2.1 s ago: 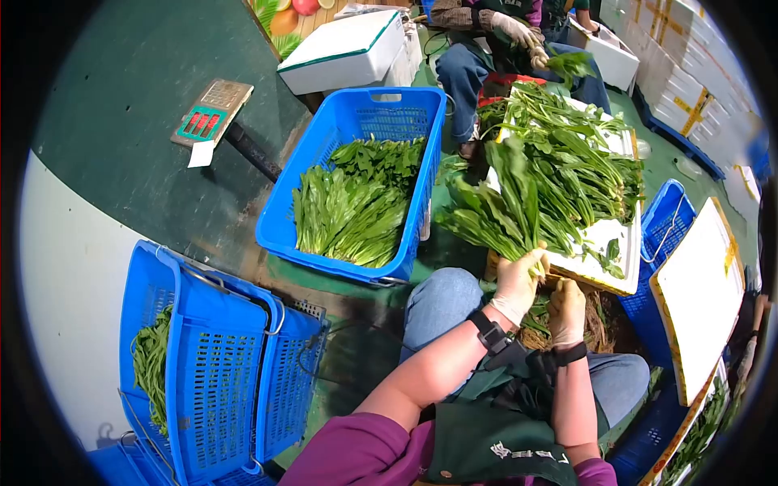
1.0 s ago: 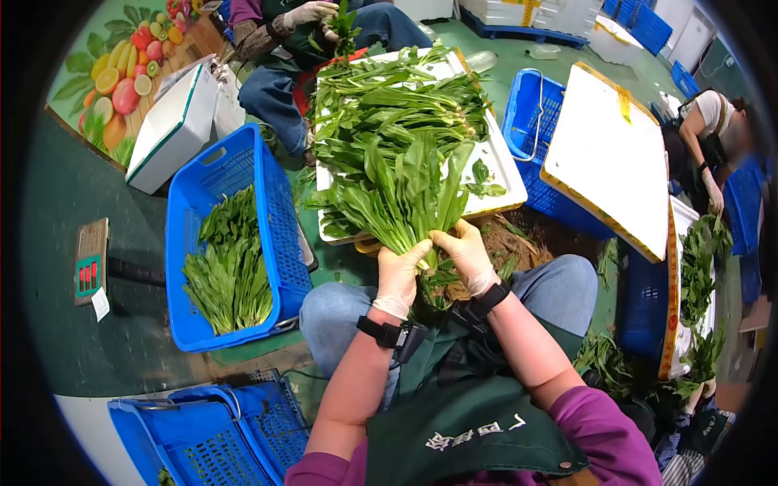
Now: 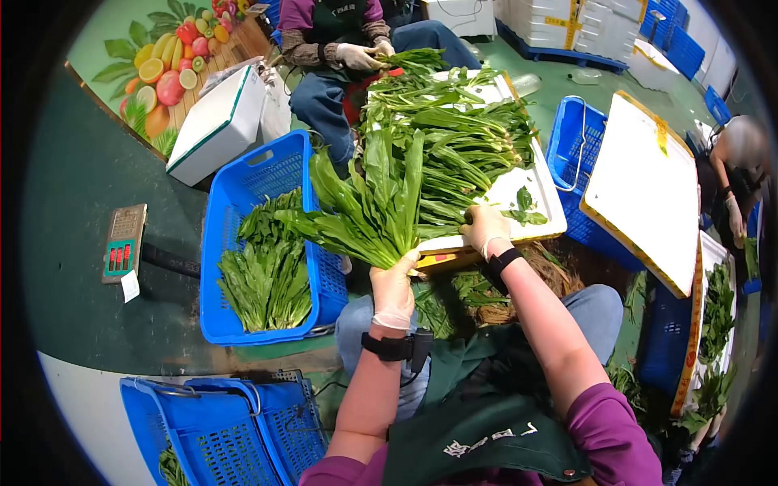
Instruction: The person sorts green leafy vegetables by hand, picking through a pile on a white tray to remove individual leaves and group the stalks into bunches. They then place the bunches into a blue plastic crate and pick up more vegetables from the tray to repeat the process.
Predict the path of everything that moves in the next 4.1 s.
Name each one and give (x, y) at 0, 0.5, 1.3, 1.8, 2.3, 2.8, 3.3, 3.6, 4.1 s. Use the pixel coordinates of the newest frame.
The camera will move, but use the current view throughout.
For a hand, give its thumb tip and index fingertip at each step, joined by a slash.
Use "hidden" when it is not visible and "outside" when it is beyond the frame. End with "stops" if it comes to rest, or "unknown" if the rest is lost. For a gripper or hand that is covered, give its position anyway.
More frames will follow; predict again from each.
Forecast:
bunch of green leafy vegetables: (371, 213) (379, 226) (359, 230) (354, 236) (398, 227) (364, 225) (401, 219) (400, 216) (478, 220)
left hand: (414, 254)/(400, 236) (429, 256)/(423, 247) (411, 253)/(397, 239) (399, 252)/(394, 239) (432, 257)/(435, 254) (412, 254)/(409, 245) (438, 255)/(434, 242) (440, 259)/(428, 242) (484, 302)/(467, 260)
right hand: (466, 224)/(470, 216) (455, 239)/(452, 240) (453, 277)/(452, 275) (461, 227)/(467, 223) (445, 257)/(439, 261) (480, 202)/(486, 194) (449, 259)/(447, 253) (447, 268)/(443, 255) (477, 253)/(458, 249)

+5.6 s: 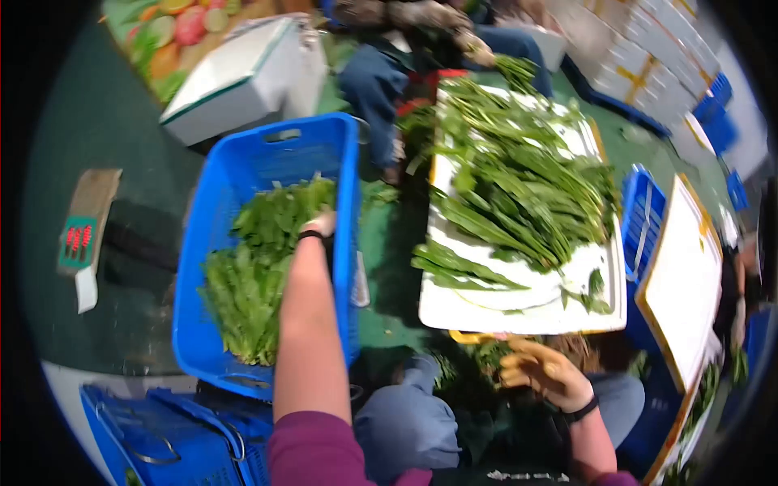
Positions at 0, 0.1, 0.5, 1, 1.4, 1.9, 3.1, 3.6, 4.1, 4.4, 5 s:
bunch of green leafy vegetables: (295, 213) (294, 209) (291, 231) (291, 231) (291, 231) (291, 231) hidden hidden hidden hidden hidden
bunch of green leafy vegetables: (462, 267) (462, 267) (463, 273) (546, 307) (520, 314) (438, 268) (529, 261) (538, 278) (549, 291) (552, 287) (506, 284)
left hand: (328, 203)/(312, 193) (332, 202)/(332, 212) (241, 240)/(235, 189) (547, 392)/(544, 374) (531, 359)/(537, 349) (491, 302)/(489, 301) (545, 319)/(555, 311) (570, 338)/(570, 316) (570, 344)/(569, 330) (560, 337)/(563, 324) (530, 328)/(532, 319)
right hand: (553, 366)/(515, 345) (544, 363)/(516, 348) (522, 298)/(522, 284) (547, 390)/(535, 378) (552, 367)/(545, 364) (548, 269)/(557, 257) (546, 364)/(558, 350) (557, 373)/(563, 369) (580, 340)/(571, 327) (581, 352)/(584, 337) (551, 347)/(560, 339)

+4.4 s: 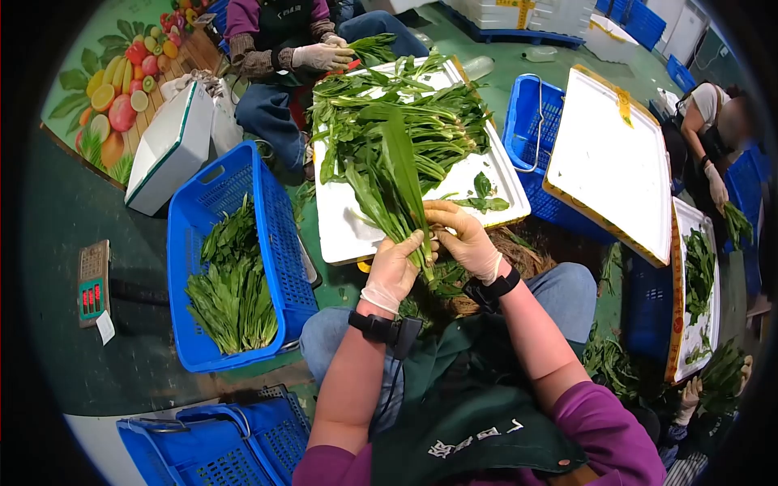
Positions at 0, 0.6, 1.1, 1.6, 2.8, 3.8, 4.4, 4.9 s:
bunch of green leafy vegetables: (395, 194) (370, 209) (362, 209) (385, 206) (390, 210) (380, 209) (340, 217) (338, 217)
left hand: (417, 231)/(422, 221) (402, 235)/(405, 229) (406, 231)/(395, 223) (419, 239)/(418, 227) (409, 242)/(404, 225) (414, 234)/(416, 227) (384, 236)/(389, 230) (381, 231)/(385, 228)
right hand: (430, 234)/(424, 220) (419, 243)/(424, 235) (426, 231)/(430, 227) (424, 195)/(424, 191) (432, 249)/(430, 245) (438, 242)/(416, 256) (418, 232)/(411, 218) (423, 208)/(421, 213)

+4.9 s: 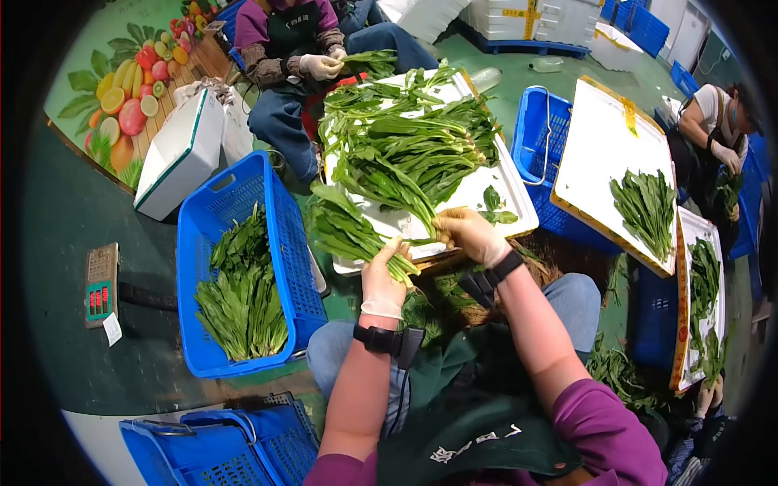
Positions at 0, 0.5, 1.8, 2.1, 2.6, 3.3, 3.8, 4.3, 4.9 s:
bunch of green leafy vegetables: (350, 228) (381, 218) (382, 233) (385, 227) (381, 224) (390, 280) (269, 258) (219, 203) (245, 222)
left hand: (393, 243)/(396, 241) (413, 249)/(404, 237) (416, 263)/(407, 252) (414, 256)/(407, 245) (421, 260)/(419, 249) (356, 290)/(398, 286) (265, 251)/(273, 239) (230, 194)/(218, 204) (235, 202)/(238, 196)
right hand: (434, 221)/(432, 226) (442, 249)/(434, 249) (423, 268)/(427, 255) (430, 259)/(427, 247) (431, 264)/(425, 246) (397, 276)/(370, 263) (298, 296)/(284, 248) (439, 221)/(433, 210) (444, 160)/(444, 139)

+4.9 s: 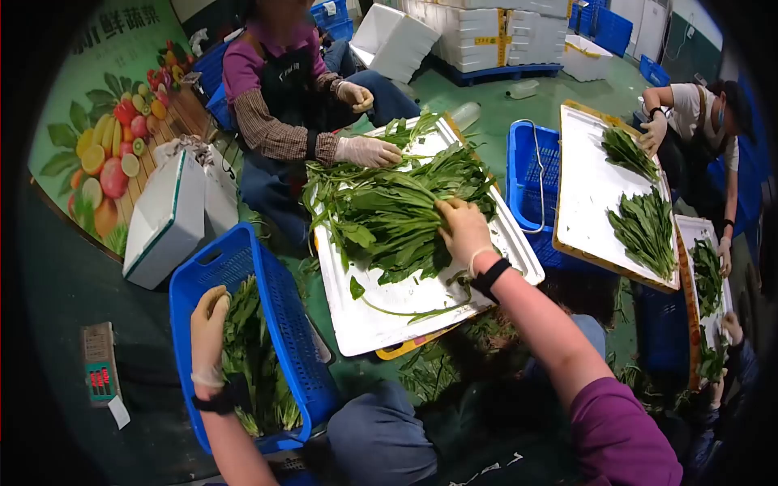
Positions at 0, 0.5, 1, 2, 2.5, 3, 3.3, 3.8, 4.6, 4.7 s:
bunch of green leafy vegetables: hidden (395, 253) (397, 264) (414, 278) (384, 283) (423, 273) (440, 284) (448, 284) (455, 304) (446, 298)
left hand: (226, 300)/(228, 290) (439, 383)/(444, 361) (388, 291)/(390, 288) (399, 330)/(390, 306) (423, 326)/(430, 323) (439, 332)/(431, 325) (432, 338)/(425, 324) (448, 342)/(441, 325) (440, 348)/(440, 330) (442, 352)/(443, 336)
right hand: (442, 226)/(439, 203) (456, 235)/(460, 200) (464, 258)/(465, 249) (449, 290)/(446, 289) (439, 335)/(425, 337) (442, 311)/(445, 301) (453, 304)/(449, 301) (458, 320)/(453, 311) (460, 322)/(448, 310) (454, 326)/(441, 313)

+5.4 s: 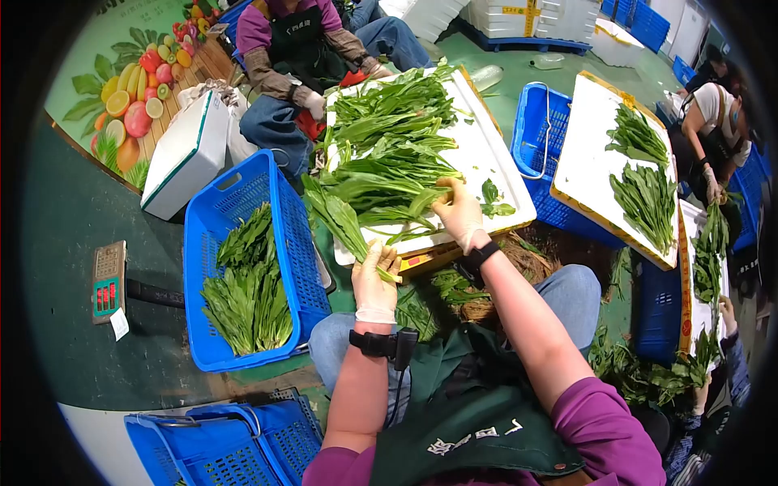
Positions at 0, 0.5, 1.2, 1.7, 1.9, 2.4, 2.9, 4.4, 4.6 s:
bunch of green leafy vegetables: (340, 222) (366, 209) (392, 215) (335, 230) (318, 239) (363, 209) (348, 221) (369, 213) (364, 209)
left hand: (375, 246)/(377, 241) (394, 248)/(390, 238) (404, 257)/(399, 246) (367, 252)/(358, 247) (363, 253)/(356, 250) (393, 251)/(386, 243) (391, 253)/(380, 242) (395, 251)/(396, 245) (392, 250)/(386, 241)
right hand: (436, 204)/(442, 189) (410, 257)/(405, 256) (414, 251)/(413, 248) (419, 225)/(424, 219) (411, 228)/(411, 225) (405, 252)/(404, 252) (420, 266)/(420, 259) (411, 270)/(405, 262) (414, 271)/(406, 264)

